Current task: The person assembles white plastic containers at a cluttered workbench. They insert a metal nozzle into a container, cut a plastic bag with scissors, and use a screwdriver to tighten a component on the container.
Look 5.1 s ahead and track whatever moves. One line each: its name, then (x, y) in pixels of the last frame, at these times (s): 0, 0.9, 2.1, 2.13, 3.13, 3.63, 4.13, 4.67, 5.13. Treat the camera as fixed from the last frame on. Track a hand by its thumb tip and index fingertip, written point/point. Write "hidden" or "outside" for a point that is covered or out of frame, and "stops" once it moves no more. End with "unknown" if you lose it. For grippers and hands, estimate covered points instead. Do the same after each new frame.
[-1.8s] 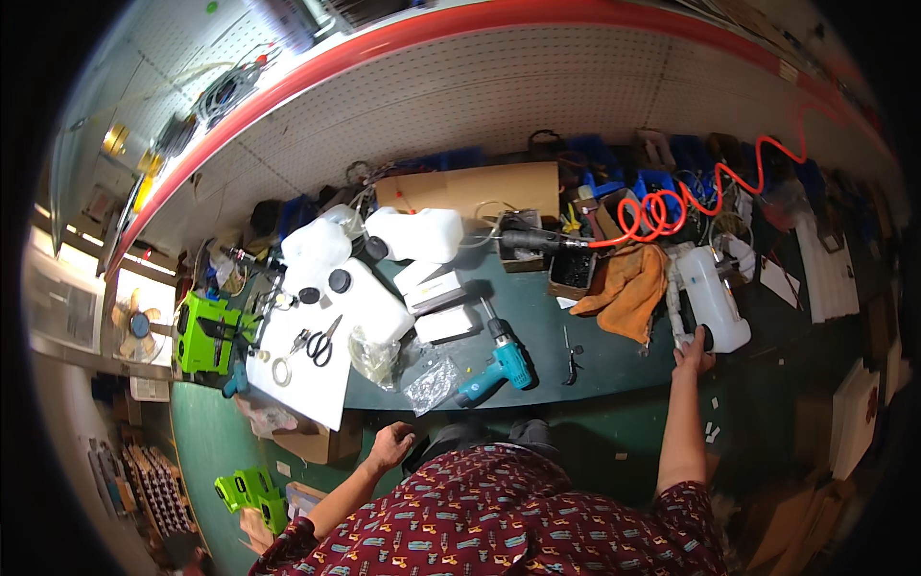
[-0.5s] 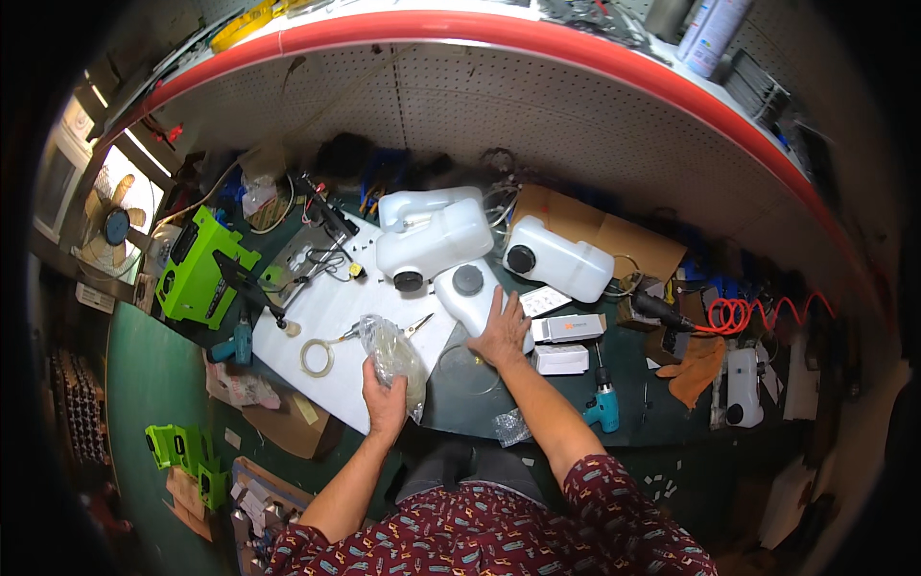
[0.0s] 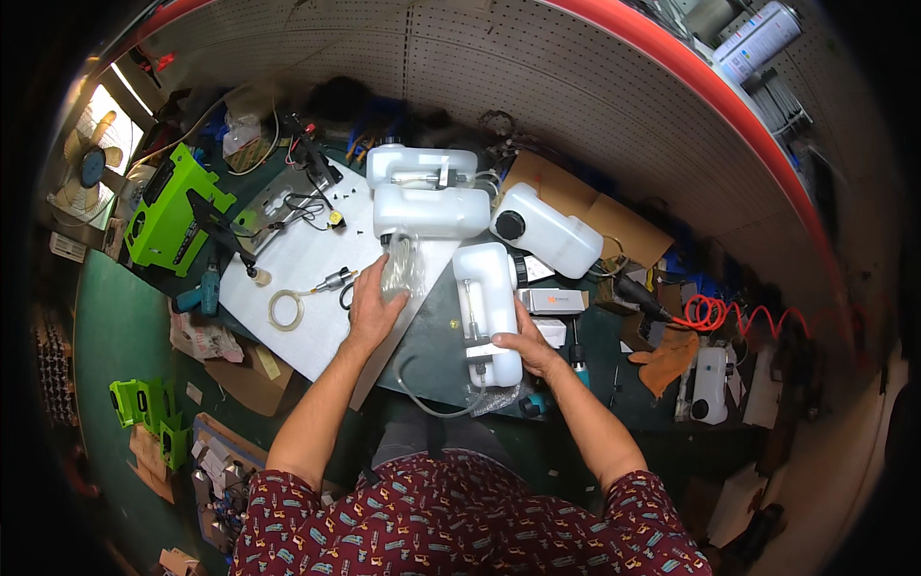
white plastic tank with pump and hose: (486, 314) (451, 354) (415, 357) (415, 358) (419, 357) (415, 354) stops
black-handled scissors: (350, 295) (350, 295) (371, 298) (370, 298) (367, 341) (367, 343) (333, 354) (336, 354) (365, 344)
clear bag of coiled tubing: (401, 268) (430, 292) stops
left hand: (397, 294)/(383, 259) (441, 395)/(431, 346) (358, 313)/(359, 298) (355, 313)/(355, 298) (338, 343)/(340, 324) (340, 357)/(334, 340) (326, 374)/(314, 369) (324, 373)/(319, 361) (336, 352)/(333, 336)
right hand: (494, 340)/(505, 295) (453, 381)/(450, 346) (437, 370)/(451, 341) (438, 370)/(452, 340) (430, 363)/(438, 343) (445, 345)/(460, 312) (441, 341)/(454, 311) (444, 338)/(457, 310) (442, 338)/(448, 311)

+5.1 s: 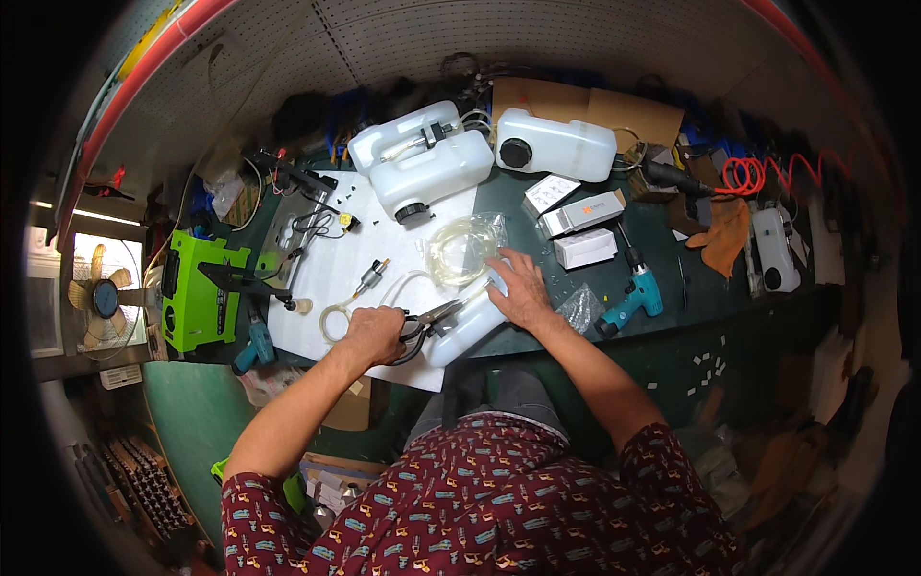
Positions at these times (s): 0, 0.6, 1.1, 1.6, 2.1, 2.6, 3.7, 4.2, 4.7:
black-handled scissors: (419, 325) (425, 315) (472, 339) (489, 326) (484, 332) (476, 328) (493, 323) (474, 318) (475, 316)
left hand: (396, 344)/(388, 330) (400, 314)/(397, 307) (487, 349)/(486, 360) (510, 332)/(514, 340) (502, 343)/(487, 358) (488, 349)/(465, 351) (470, 333)/(494, 332) (513, 354)/(466, 322) (505, 350)/(462, 328)
right hand: (494, 290)/(489, 261) (487, 289)/(477, 277) (491, 288)/(483, 265) (486, 296)/(481, 275) (487, 290)/(481, 268) (489, 285)/(483, 267) (496, 311)/(503, 325) (479, 317)/(487, 330) (509, 320)/(484, 264)

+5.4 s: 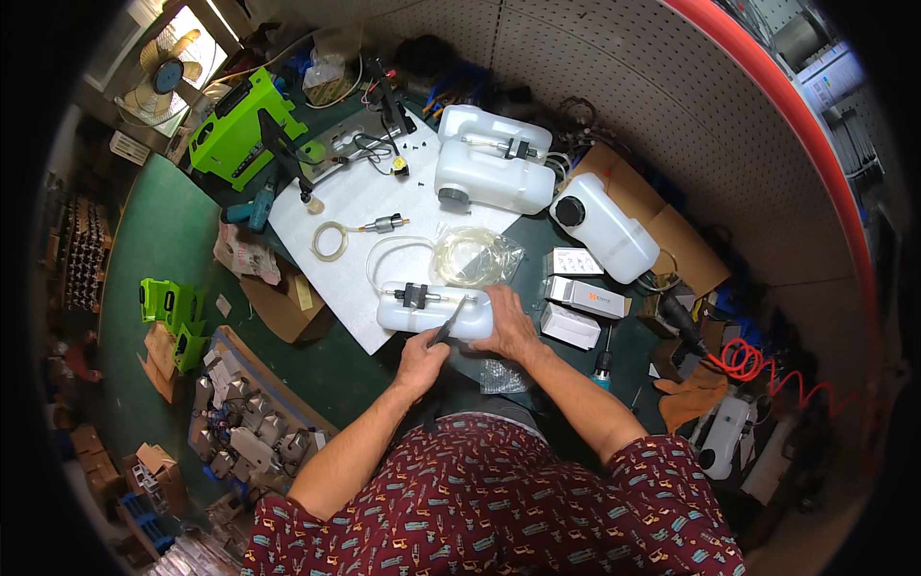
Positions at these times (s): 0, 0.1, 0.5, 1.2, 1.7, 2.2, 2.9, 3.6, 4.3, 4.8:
black-handled scissors: (445, 330) (445, 330) (457, 338) (437, 332) (436, 336) (415, 334) (419, 330) (437, 324) (345, 306) (365, 280)
left hand: (445, 347)/(449, 337) (443, 348)/(451, 343) (447, 351)/(459, 340) (423, 368)/(428, 324) (431, 349)/(431, 327) (404, 367)/(406, 332) (419, 369)/(412, 331) (421, 335)/(428, 315) (345, 304)/(336, 301) (362, 284)/(362, 268)
right hand: (477, 345)/(485, 287) (478, 345)/(485, 287) (476, 346)/(487, 290) (470, 349)/(487, 293) (466, 346)/(482, 292) (461, 347)/(477, 293) (460, 337)/(479, 298) (448, 327)/(447, 334) (419, 321)/(427, 294) (409, 309)/(436, 294)

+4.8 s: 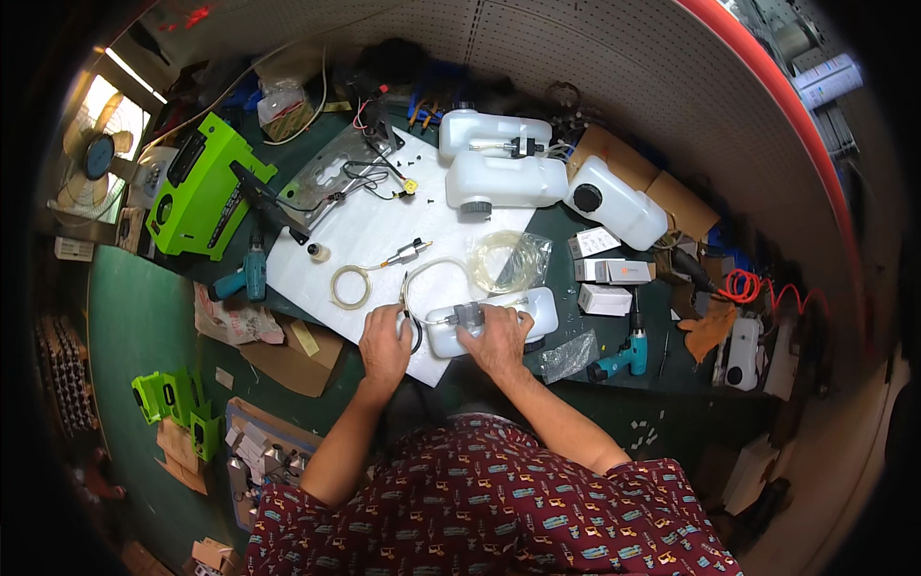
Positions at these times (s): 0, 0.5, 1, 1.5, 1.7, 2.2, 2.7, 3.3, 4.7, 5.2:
left hand: (406, 322)/(399, 306) (448, 330)/(443, 319) (460, 333)/(456, 319) (466, 332)/(460, 321) (465, 328)/(459, 318) (453, 334)/(451, 320) (450, 329)/(445, 318) (450, 332)/(446, 316) (451, 334)/(450, 316) (447, 332)/(443, 311)
right hand: (461, 331)/(483, 309) (459, 328)/(475, 315) (478, 314)/(495, 317) (470, 313)/(495, 320) (472, 314)/(492, 317) (463, 340)/(485, 311) (464, 335)/(483, 311) (462, 315)/(488, 307) (459, 336)/(480, 298) (460, 336)/(476, 293)

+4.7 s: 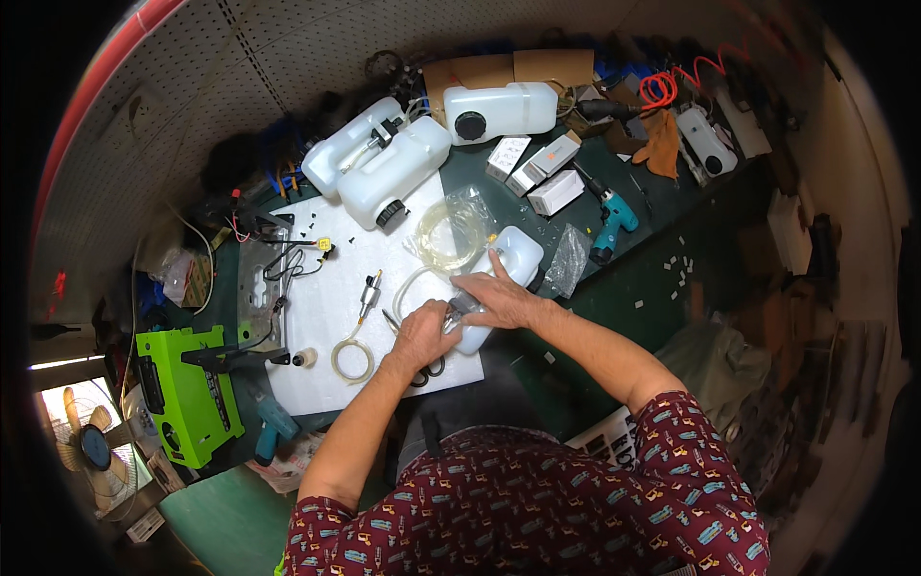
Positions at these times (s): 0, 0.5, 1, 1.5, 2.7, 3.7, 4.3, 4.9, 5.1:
left hand: (458, 328)/(445, 314) (454, 329)/(437, 316) (453, 331)/(440, 329) (458, 334)/(456, 329) (450, 337)/(445, 333) (464, 316)/(445, 318) stops
right hand: (466, 323)/(456, 279) (466, 323)/(448, 280) (467, 319)/(455, 289) (461, 308)/(462, 291) (456, 306)/(461, 295) (465, 319)/(469, 283) (491, 296)/(479, 277) (494, 299)/(488, 298) (494, 301)/(490, 301)

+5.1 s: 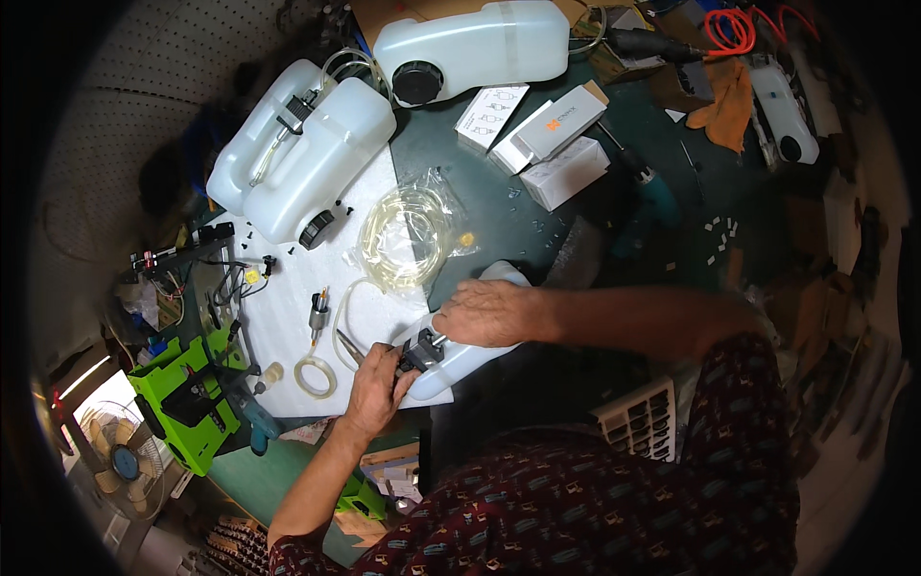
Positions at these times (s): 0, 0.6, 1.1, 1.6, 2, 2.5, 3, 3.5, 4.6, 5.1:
left hand: (413, 375)/(402, 350) (421, 372)/(406, 351) (419, 354)/(404, 343) (432, 353)/(418, 350) (429, 352)/(415, 345) (431, 353)/(417, 347) (424, 352)/(412, 345) (417, 354)/(409, 346) (430, 356)/(413, 344) (426, 364)/(415, 351)
right hand: (463, 326)/(460, 322) (471, 327)/(467, 324) (442, 332)/(436, 307) (431, 340)/(433, 313) (430, 342)/(434, 319) stops

